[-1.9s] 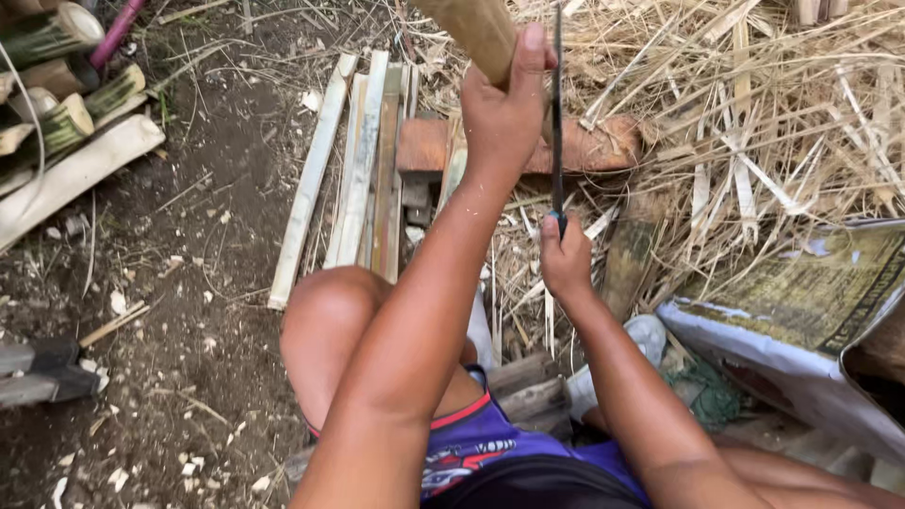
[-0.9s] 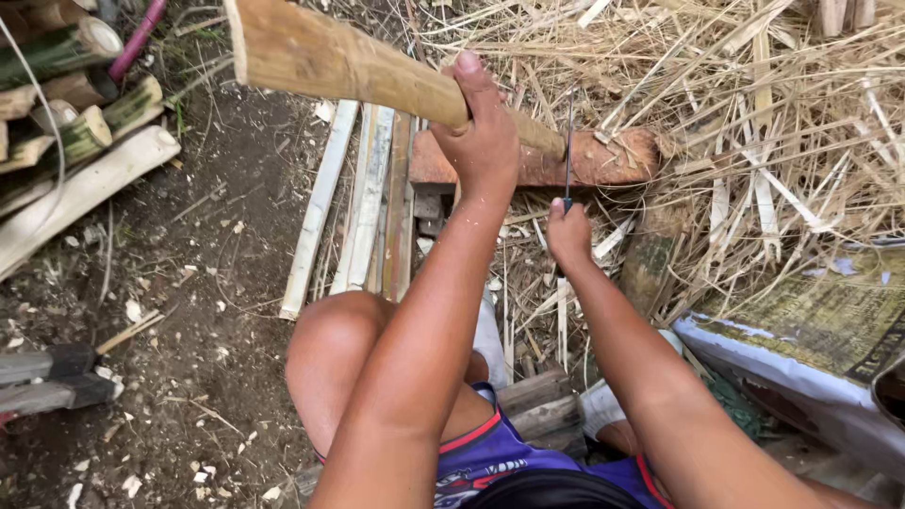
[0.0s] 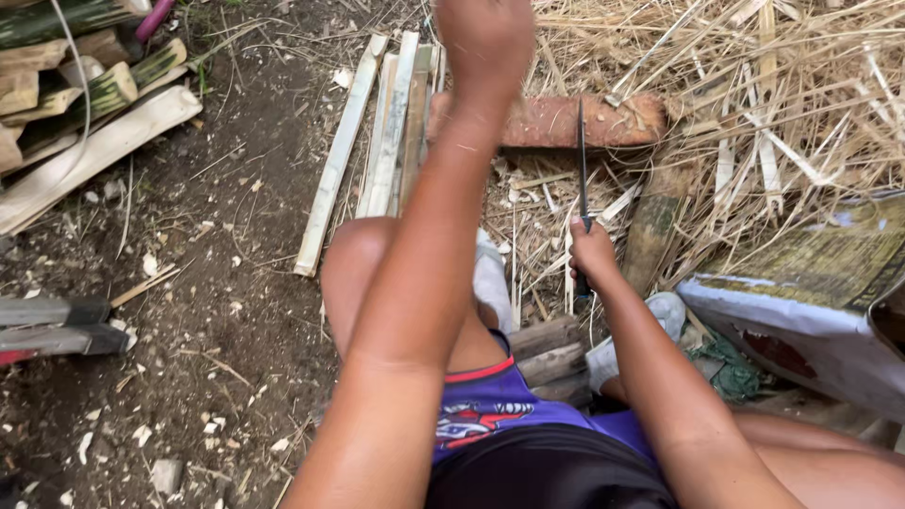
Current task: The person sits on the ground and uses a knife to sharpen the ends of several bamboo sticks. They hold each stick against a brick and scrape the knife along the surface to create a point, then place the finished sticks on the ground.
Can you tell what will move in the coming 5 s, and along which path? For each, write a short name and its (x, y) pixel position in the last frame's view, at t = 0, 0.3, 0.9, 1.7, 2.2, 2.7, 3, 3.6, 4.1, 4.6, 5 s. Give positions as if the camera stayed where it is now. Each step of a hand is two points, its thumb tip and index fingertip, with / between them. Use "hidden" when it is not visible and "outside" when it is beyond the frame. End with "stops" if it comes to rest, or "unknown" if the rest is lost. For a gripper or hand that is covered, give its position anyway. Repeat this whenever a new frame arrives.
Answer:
knife with blue-black handle: (583, 184) (566, 202) (562, 199) (570, 200) (568, 207) (563, 200) (599, 198) (644, 195) (652, 141) (654, 119) (630, 107)
split bamboo stick with tan back: hidden hidden (472, 149) (453, 212) (453, 212) (453, 212) (453, 212) (453, 212) hidden hidden hidden
pale split bamboo stick: (392, 134) (392, 134) (392, 134) (392, 134) (392, 134) (379, 180) (394, 69) (520, 69) (765, 69) (881, 76) (824, 63)
left hand: outside outside/(393, 13) (485, 175)/(477, 161) (645, 368)/(677, 348) (425, 211)/(426, 195) (384, 243)/(365, 229) (422, 119)/(375, 80) unknown
right hand: (576, 216)/(577, 237) (567, 235)/(571, 254) (571, 274)/(567, 267) (539, 276)/(544, 275) (543, 273)/(549, 277) (564, 257)/(569, 264) (591, 233)/(594, 251) (632, 226)/(627, 242) (632, 226)/(635, 220) (630, 211)/(635, 210) (612, 193)/(624, 190)

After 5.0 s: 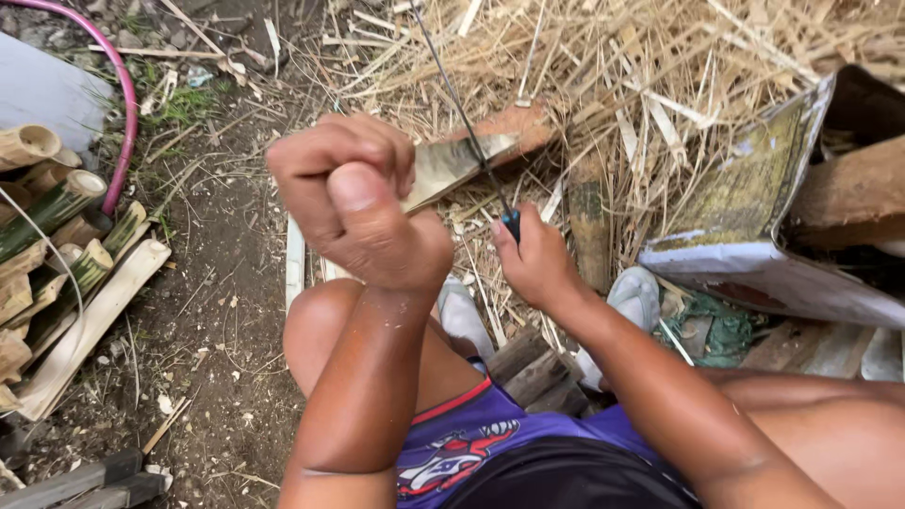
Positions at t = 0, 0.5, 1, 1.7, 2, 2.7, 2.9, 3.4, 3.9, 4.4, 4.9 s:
knife with blue-black handle: (478, 148) (480, 189) (471, 173) (499, 152) (505, 174) (500, 155) (511, 152) (507, 158) (485, 161) (529, 174) (431, 123)
pale split bamboo stick: (431, 170) (393, 176) (434, 175) (419, 181) (412, 171) (362, 169) (366, 164) (347, 170) (344, 176) (287, 117) (325, 129)
left hand: (364, 164)/(367, 157) (305, 182)/(327, 185) (390, 198)/(394, 197) (374, 203)/(372, 204) (365, 195)/(366, 196) (392, 126)/(398, 140) (394, 127)/(401, 143) (379, 128)/(384, 144) (376, 134)/(383, 150) (117, 106)/(158, 53) (237, 116)/(302, 94)
right hand: (496, 226)/(512, 215) (503, 226)/(515, 222) (502, 251)/(513, 242) (499, 206)/(519, 206) (508, 207)/(524, 208) (510, 206)/(521, 207) (509, 193)/(524, 193) (506, 191)/(523, 192) (513, 211)/(522, 204) (540, 226)/(555, 223) (453, 198)/(467, 193)

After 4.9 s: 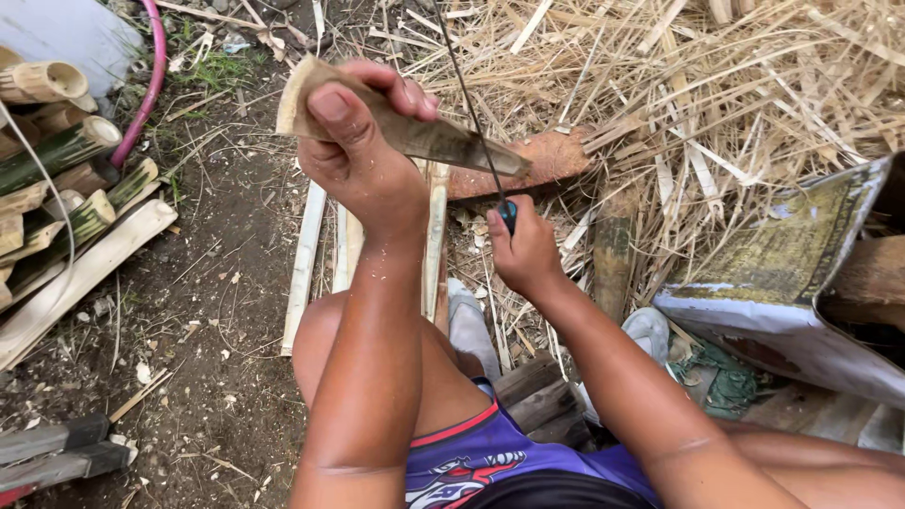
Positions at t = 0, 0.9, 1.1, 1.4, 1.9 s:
knife with blue-black handle: (479, 134) (526, 168) (494, 168) (553, 193) (496, 169)
pale split bamboo stick: (410, 130) (428, 152) (428, 150) (417, 161) (410, 137)
left hand: (329, 101)/(388, 88) (366, 83)/(394, 91) (398, 98)/(416, 110) (377, 107)/(404, 111) (365, 162)/(406, 131)
right hand: (487, 211)/(500, 209) (533, 247)/(545, 250) (514, 257)/(525, 257) (551, 238)/(563, 245) (510, 251)/(521, 247)

